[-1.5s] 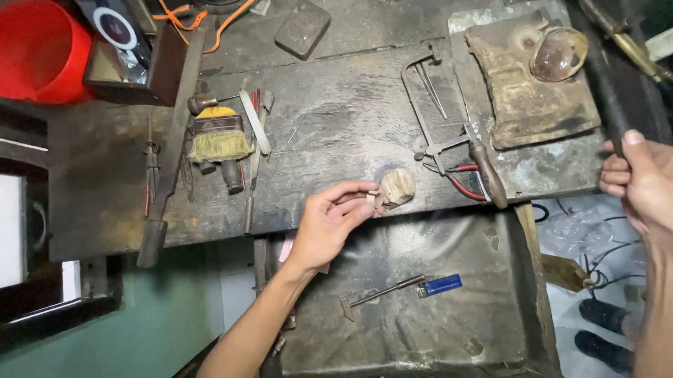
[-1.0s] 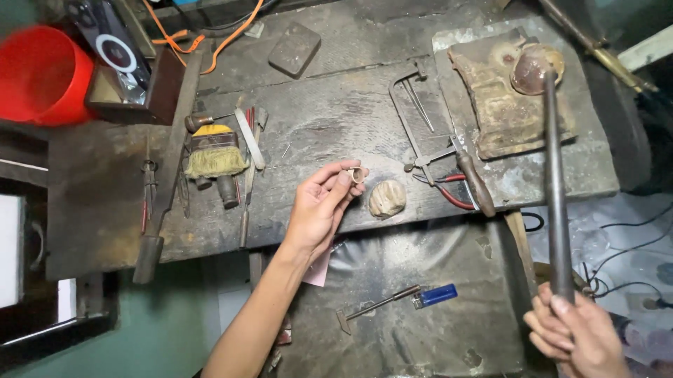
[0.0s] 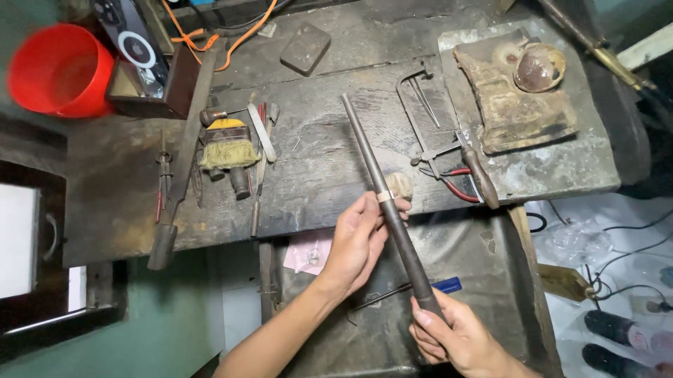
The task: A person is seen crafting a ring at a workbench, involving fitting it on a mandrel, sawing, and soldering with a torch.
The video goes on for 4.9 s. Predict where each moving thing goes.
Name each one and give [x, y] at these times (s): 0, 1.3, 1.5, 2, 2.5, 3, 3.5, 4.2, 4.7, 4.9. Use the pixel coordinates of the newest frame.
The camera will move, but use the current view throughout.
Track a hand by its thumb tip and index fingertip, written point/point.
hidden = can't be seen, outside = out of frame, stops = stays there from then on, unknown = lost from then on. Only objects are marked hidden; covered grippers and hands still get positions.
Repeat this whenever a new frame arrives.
small metal ring: [384, 196] [364, 197] [369, 194] [366, 195] [361, 197] [358, 196] [363, 190] [367, 184] [362, 188] [360, 187]
tapered steel ring mandrel: [395, 226] [372, 236] [373, 221] [373, 238] [364, 237] [359, 233] [365, 231] [368, 216] [363, 219] [361, 218]
small jeweler's hammer: [381, 297] [381, 297] [381, 297] [381, 297] [381, 297] [381, 297] [408, 268] [448, 226] [414, 241] [408, 235]
left hand: [372, 199]/[395, 200] [352, 199]/[378, 199] [357, 214]/[380, 216] [367, 213]/[380, 219] [350, 192]/[361, 228] [345, 194]/[368, 201] [350, 189]/[377, 194] [357, 182]/[379, 188] [349, 185]/[377, 191] [349, 184]/[376, 189]
right hand: [416, 314]/[416, 320] [270, 230]/[279, 229] [255, 196]/[252, 182] [253, 197]/[257, 174] [370, 168]/[361, 159] [443, 183]/[453, 174] [401, 298]/[394, 297] [458, 242]/[457, 236] [423, 230]/[418, 221] [426, 224]/[412, 219]

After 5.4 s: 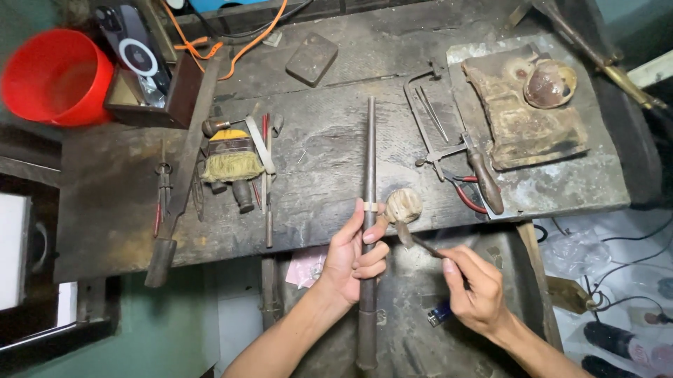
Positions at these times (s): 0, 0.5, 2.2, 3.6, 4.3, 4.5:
small metal ring: [370, 207] [374, 214] [369, 220] [372, 221] stops
small jeweler's hammer: [429, 249] [425, 245] [460, 256] [468, 281] [484, 289] [445, 259]
left hand: [359, 205]/[383, 209] [363, 209]/[383, 219] [359, 212]/[381, 224] [360, 215]/[378, 230] [365, 217]/[383, 227] [365, 216]/[385, 227]
right hand: [448, 264]/[439, 256] [437, 263]/[432, 249] [468, 278]/[464, 273] [462, 280]/[455, 266] [474, 283]/[469, 273] [464, 276]/[456, 265]

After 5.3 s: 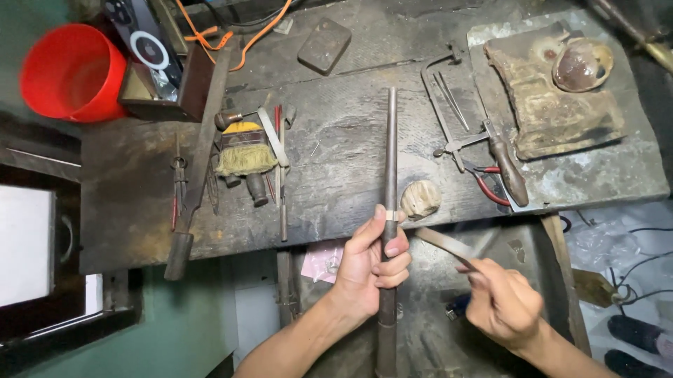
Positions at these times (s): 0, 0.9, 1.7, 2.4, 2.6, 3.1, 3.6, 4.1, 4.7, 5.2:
small metal ring: [392, 215] [391, 214] [389, 214] [300, 186] [342, 203] [345, 209] [355, 215] [389, 221] [368, 197] [431, 202]
tapered steel ring mandrel: [390, 235] [389, 235] [390, 233] [436, 190] [415, 136] [373, 113] [323, 104] stops
small jeweler's hammer: [461, 260] [474, 273] [484, 245] [490, 226] [444, 140] [356, 134] [403, 137] [417, 136] stops
red-handled pliers: [485, 178] [485, 178] [485, 178] [485, 178] [485, 178] [485, 178] [485, 178] [485, 178] [487, 195] [488, 210]
left hand: [380, 207]/[397, 225] [378, 208]/[399, 226] [375, 207]/[404, 216] [317, 189]/[303, 171] [355, 210]/[346, 187] [348, 217]/[332, 187] [352, 221]/[353, 206] [397, 228]/[393, 204] [373, 201]/[367, 190] [436, 210]/[429, 196]
right hand: [482, 277]/[473, 268] [481, 279]/[479, 266] [447, 286]/[464, 284] [466, 270]/[494, 279] [430, 202]/[446, 205] [358, 180]/[365, 173] [419, 166]/[426, 177] [423, 153]/[424, 147] [483, 196]/[472, 166] [496, 213]/[494, 220]

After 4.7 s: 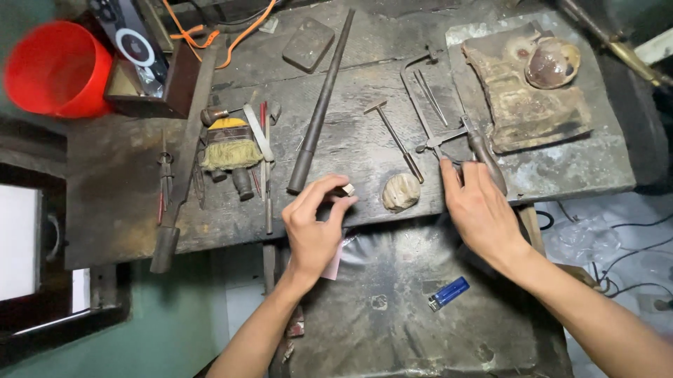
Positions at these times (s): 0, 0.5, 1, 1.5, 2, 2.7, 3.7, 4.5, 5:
small metal ring: [348, 189] [408, 193] [431, 185] [429, 189] stops
red-handled pliers: [463, 188] [463, 201] [465, 219] [460, 205] [447, 198] [445, 207] [444, 202] [453, 206] [450, 204]
left hand: [353, 193]/[347, 182] [413, 201]/[407, 187] [446, 203]/[422, 193] [445, 210]/[430, 187] [441, 209]/[424, 188] [430, 211]/[431, 185] [431, 206]/[429, 192] stops
right hand: [461, 188]/[450, 160] [471, 204]/[471, 211] [463, 220]/[465, 226] [459, 216]/[453, 202] [446, 208]/[462, 214] [446, 211]/[462, 223] [441, 212]/[455, 226] [456, 216]/[459, 220] [450, 216]/[465, 223]

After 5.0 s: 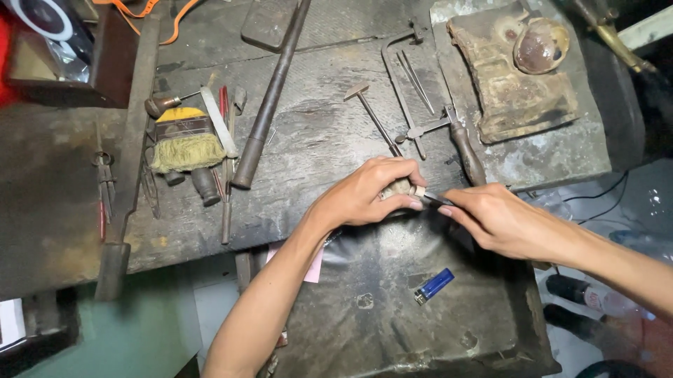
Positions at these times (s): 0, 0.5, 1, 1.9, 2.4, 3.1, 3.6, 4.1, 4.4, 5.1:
small metal ring: [419, 192] [417, 191] [405, 175] [377, 261] [403, 271] [509, 103] stops
tapered steel ring mandrel: [272, 90] [272, 90] [272, 90] [272, 90] [272, 90] [272, 90] [272, 90] [276, 85] [281, 98] [590, 159]
red-handled pliers: [440, 201] [431, 195] [445, 185] stops
left hand: [423, 205]/[418, 190] [425, 207]/[419, 190] [414, 187]/[409, 166] [382, 269]/[373, 260] [398, 265]/[405, 260] [359, 293]/[394, 272] [403, 309]/[407, 308] [288, 112]/[257, 107] [285, 110]/[271, 125] [350, 237]/[350, 214]
right hand: [441, 213]/[455, 220] [432, 206]/[450, 219] [447, 207]/[456, 200] [397, 277]/[400, 229] [407, 285]/[400, 258] [497, 121]/[516, 98] [393, 281]/[393, 276] [407, 297]/[398, 271] [421, 291]/[421, 271] [590, 248]/[616, 230]

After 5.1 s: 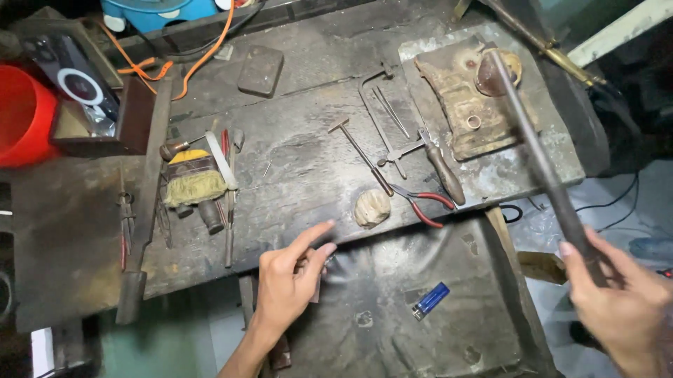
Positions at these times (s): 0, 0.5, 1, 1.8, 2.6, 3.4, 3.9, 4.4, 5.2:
tapered steel ring mandrel: [545, 168] [560, 126] [535, 93] [528, 98] stops
brass soldering torch: [545, 48] [545, 48] [545, 48] [589, 53] [566, 191] [505, 176] [523, 195] [527, 200] [523, 202]
blue lighter: [429, 300] [429, 300] [429, 300] [429, 300] [429, 300] [474, 366] [550, 173] [498, 145] [615, 177]
left hand: [334, 252]/[333, 231] [365, 293]/[367, 275] [363, 292]/[362, 273] [375, 294]/[371, 271] [550, 247]/[550, 262] [521, 237]/[523, 226] [539, 267]/[525, 235] [542, 273]/[530, 245] [546, 278]/[533, 254]
right hand: [564, 251]/[585, 232] [577, 179]/[599, 169] [547, 127]/[556, 108] [584, 67]/[609, 81] [535, 312]/[529, 304] [465, 375]/[464, 355] [535, 165]/[538, 158] [488, 146]/[494, 126] [567, 183]/[593, 159]

